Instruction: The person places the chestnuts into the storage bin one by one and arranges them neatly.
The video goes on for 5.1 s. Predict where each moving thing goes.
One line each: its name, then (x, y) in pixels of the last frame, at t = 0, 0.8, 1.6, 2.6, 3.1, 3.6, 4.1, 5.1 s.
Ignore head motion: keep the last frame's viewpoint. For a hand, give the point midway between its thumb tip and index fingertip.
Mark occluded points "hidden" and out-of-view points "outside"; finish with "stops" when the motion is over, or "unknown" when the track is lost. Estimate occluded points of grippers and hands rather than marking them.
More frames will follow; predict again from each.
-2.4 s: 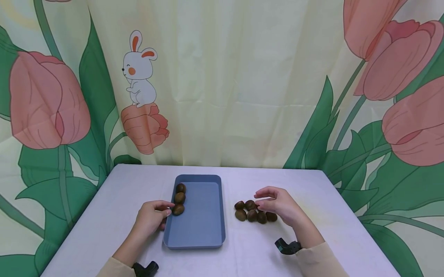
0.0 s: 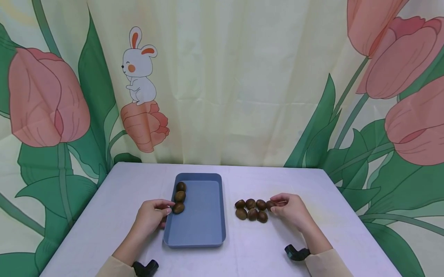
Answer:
brown chestnut: (271, 205) (248, 199) (219, 199) (195, 209) (192, 214) (186, 217) (184, 218) (177, 220)
right hand: (273, 207) (250, 199) (222, 199) (196, 209) (193, 215) (192, 216) (191, 218) (188, 212)

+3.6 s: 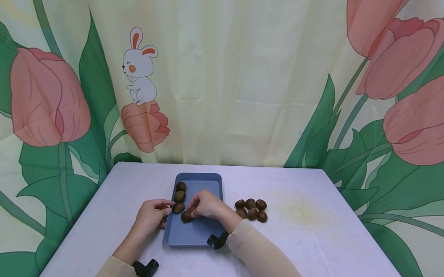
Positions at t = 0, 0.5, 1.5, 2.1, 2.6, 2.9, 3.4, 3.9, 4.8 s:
brown chestnut: (187, 217) (184, 217) (177, 219) stops
right hand: (192, 216) (191, 218) (188, 212) (209, 201) (239, 195) (254, 194) (265, 201) (265, 206) (259, 201)

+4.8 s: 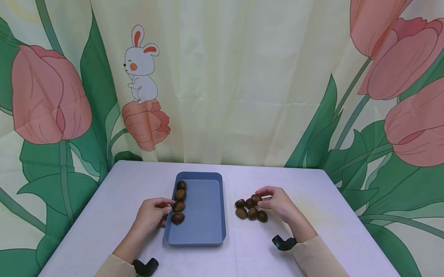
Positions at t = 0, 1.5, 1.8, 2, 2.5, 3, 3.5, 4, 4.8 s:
brown chestnut: (256, 199) (200, 216) (190, 221) (185, 224) (180, 230) (177, 230) (174, 229) stops
right hand: (259, 201) (202, 216) (192, 221) (187, 224) (182, 231) (180, 233) (177, 231) (181, 227) (195, 213)

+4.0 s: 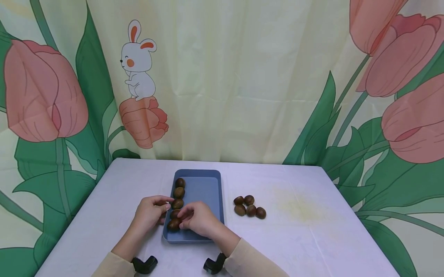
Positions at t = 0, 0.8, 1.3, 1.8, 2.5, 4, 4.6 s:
brown chestnut: (261, 212) (261, 212) (261, 212) (261, 213) (261, 213) (262, 209) (250, 200)
right hand: (180, 225) (194, 211) (214, 203) (236, 202) (262, 209) (265, 210) (253, 201)

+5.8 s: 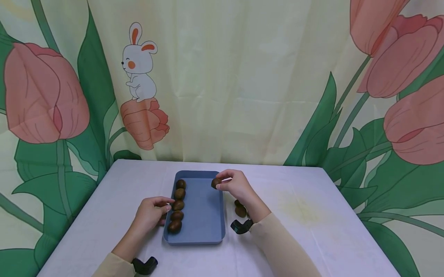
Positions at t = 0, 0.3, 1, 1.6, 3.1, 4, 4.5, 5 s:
brown chestnut: (216, 183) (209, 180) (197, 183) (194, 186) stops
right hand: (218, 183) (210, 180) (199, 183) (196, 186) (201, 182) (223, 182) (241, 184) (253, 194)

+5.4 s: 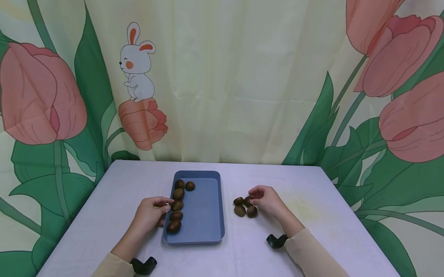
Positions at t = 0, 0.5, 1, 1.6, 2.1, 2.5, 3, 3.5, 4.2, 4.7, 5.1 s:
brown chestnut: (248, 201) (249, 202) (250, 200) (250, 196) (242, 191) (231, 188) (220, 187) (210, 187) (197, 193) (193, 196) (192, 196)
right hand: (252, 199) (252, 202) (252, 201) (252, 197) (244, 191) (233, 188) (221, 186) (211, 187) (197, 193) (195, 195) (194, 193)

